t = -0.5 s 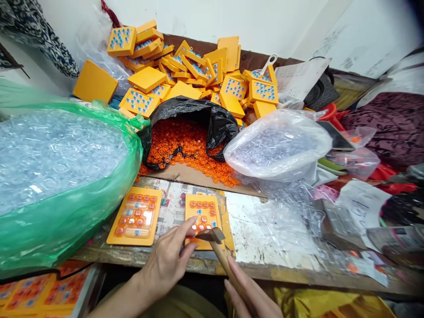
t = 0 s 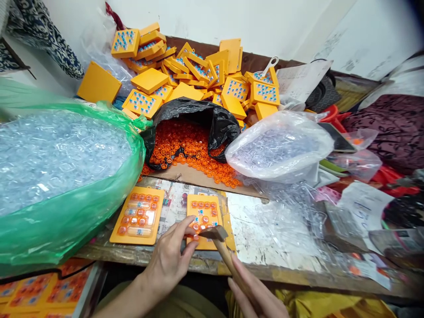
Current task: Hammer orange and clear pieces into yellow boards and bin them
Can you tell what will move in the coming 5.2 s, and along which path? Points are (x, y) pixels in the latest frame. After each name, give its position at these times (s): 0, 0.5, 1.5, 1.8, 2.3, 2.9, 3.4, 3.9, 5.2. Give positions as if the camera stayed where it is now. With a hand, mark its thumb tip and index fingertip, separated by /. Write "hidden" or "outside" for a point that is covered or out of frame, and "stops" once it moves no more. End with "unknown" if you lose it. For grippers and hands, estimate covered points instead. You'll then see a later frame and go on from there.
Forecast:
wooden-handled hammer: hidden hidden (233, 250) (227, 241) (225, 243) (229, 249) (228, 244) (217, 233) (225, 261)
left hand: (190, 239)/(195, 218) (192, 238)/(194, 214) (198, 241)/(212, 225) (199, 240)/(209, 225) (199, 240)/(209, 222) (197, 239)/(211, 219) (198, 240)/(211, 220) (198, 248)/(208, 230) (190, 242)/(191, 214)

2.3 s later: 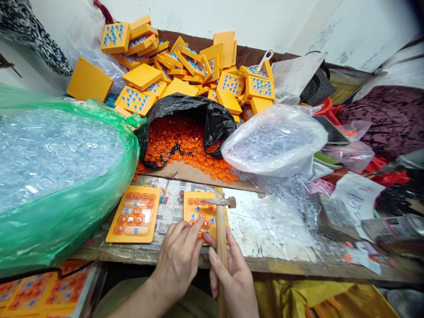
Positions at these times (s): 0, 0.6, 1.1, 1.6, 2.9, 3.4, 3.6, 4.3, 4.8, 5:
wooden-handled hammer: (222, 238) (226, 244) (225, 239) (214, 229) (222, 255) (230, 250) (234, 248) (243, 242) (231, 233) (216, 230)
left hand: (196, 237)/(205, 218) (194, 235)/(207, 215) (195, 236)/(207, 216) (195, 244)/(204, 226) (187, 238)/(187, 211) (188, 232)/(188, 204) (189, 235)/(187, 204) (93, 162)/(91, 150) (173, 206)/(163, 165) (198, 235)/(195, 200)
right hand: (212, 247)/(225, 224) (216, 252)/(228, 230) (214, 248)/(222, 228) (203, 236)/(215, 214) (230, 281)/(225, 254) unknown

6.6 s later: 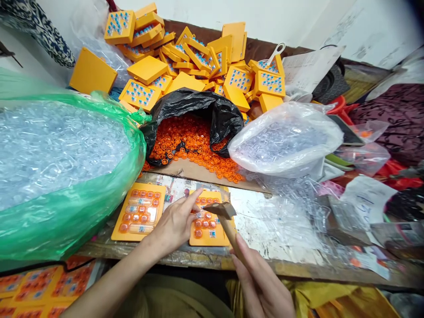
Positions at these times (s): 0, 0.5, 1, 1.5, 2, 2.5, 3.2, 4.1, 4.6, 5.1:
wooden-handled hammer: (233, 237) (247, 224) (240, 231) (246, 241) stops
yellow board with orange caps: (208, 218) (208, 219) (208, 218) (202, 224) (207, 231) (205, 232) (209, 232) (200, 217) (199, 218) (200, 220)
left hand: (191, 215)/(201, 190) (190, 216)/(198, 193) (204, 208)/(187, 194) (204, 218)/(198, 203) (204, 225)/(203, 208) (202, 225)/(202, 210) (198, 216)/(197, 205) (215, 241)/(192, 210) (210, 234)/(192, 206) (207, 236)/(193, 207)
right hand: (237, 264)/(232, 237) (243, 229)/(245, 211) (219, 228)/(221, 219) (262, 213)/(251, 205) (213, 228)/(203, 224) (206, 227)/(217, 198) (263, 199)/(256, 194) (218, 239)/(225, 232) (237, 188)/(239, 180) unknown

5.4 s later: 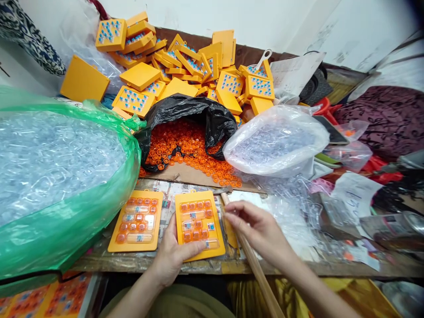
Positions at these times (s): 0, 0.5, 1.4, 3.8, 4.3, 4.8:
yellow board with orange caps: (199, 224) (196, 224) (201, 230) outside outside hidden
yellow board with orange caps and clear covers: (137, 221) (137, 221) (137, 221) outside outside hidden
left hand: (207, 241)/(193, 213) (209, 240)/(191, 216) (206, 247)/(187, 216) outside outside (162, 312)/(175, 285)
right hand: (227, 207)/(227, 208) (222, 226)/(223, 219) (213, 233)/(222, 222) (147, 255)/(143, 251) (142, 257)/(138, 255) (202, 201)/(202, 196)

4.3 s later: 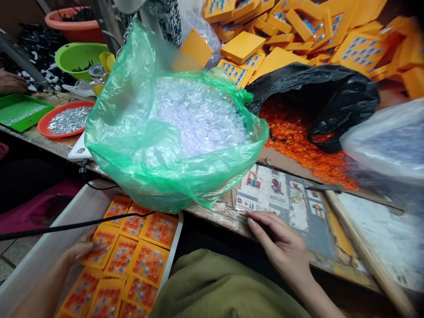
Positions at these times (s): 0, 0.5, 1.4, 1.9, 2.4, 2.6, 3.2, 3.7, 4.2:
wooden-handled hammer: (358, 240) (358, 240) hidden hidden hidden hidden (355, 234) (355, 234) (360, 229)
yellow board with blue squares: (233, 74) (233, 74) (240, 68) (245, 65) (370, 226) (320, 226) (297, 223) (298, 219) (301, 214)
small orange cap: hidden hidden hidden hidden hidden hidden hidden (284, 200) (283, 191)
left hand: (113, 227)/(110, 229) (307, 278)/(314, 261) (292, 187)/(304, 179) (299, 183)/(310, 180) (281, 156)/(275, 153) (281, 153)/(287, 150) (286, 168)/(289, 161) (296, 204)/(289, 193) (291, 193)/(287, 180)
right hand: (252, 223)/(247, 219) (346, 188)/(335, 183) unknown

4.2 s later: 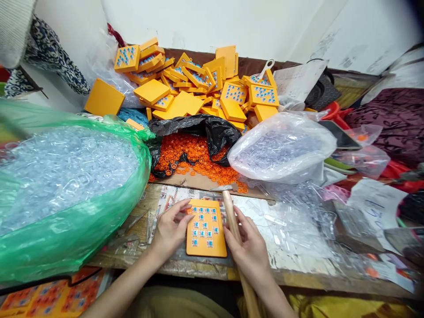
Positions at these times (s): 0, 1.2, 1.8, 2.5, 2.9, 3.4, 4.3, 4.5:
wooden-handled hammer: (235, 231) (244, 229) (242, 234) (234, 225) (242, 233) (249, 235) (240, 225) (233, 227)
left hand: (190, 213)/(191, 200) (192, 187)/(195, 181) (199, 188)/(204, 187) (201, 210)/(204, 194) (202, 204)/(203, 190) (206, 177)/(209, 175) (207, 212)/(213, 198) (207, 214)/(212, 198)
right hand: (227, 226)/(231, 204) (234, 230)/(242, 214) (235, 233)/(239, 218) (240, 244)/(233, 221) (237, 240)/(239, 222) (241, 234)/(248, 220) (245, 243)/(238, 220) (242, 245)/(232, 222)

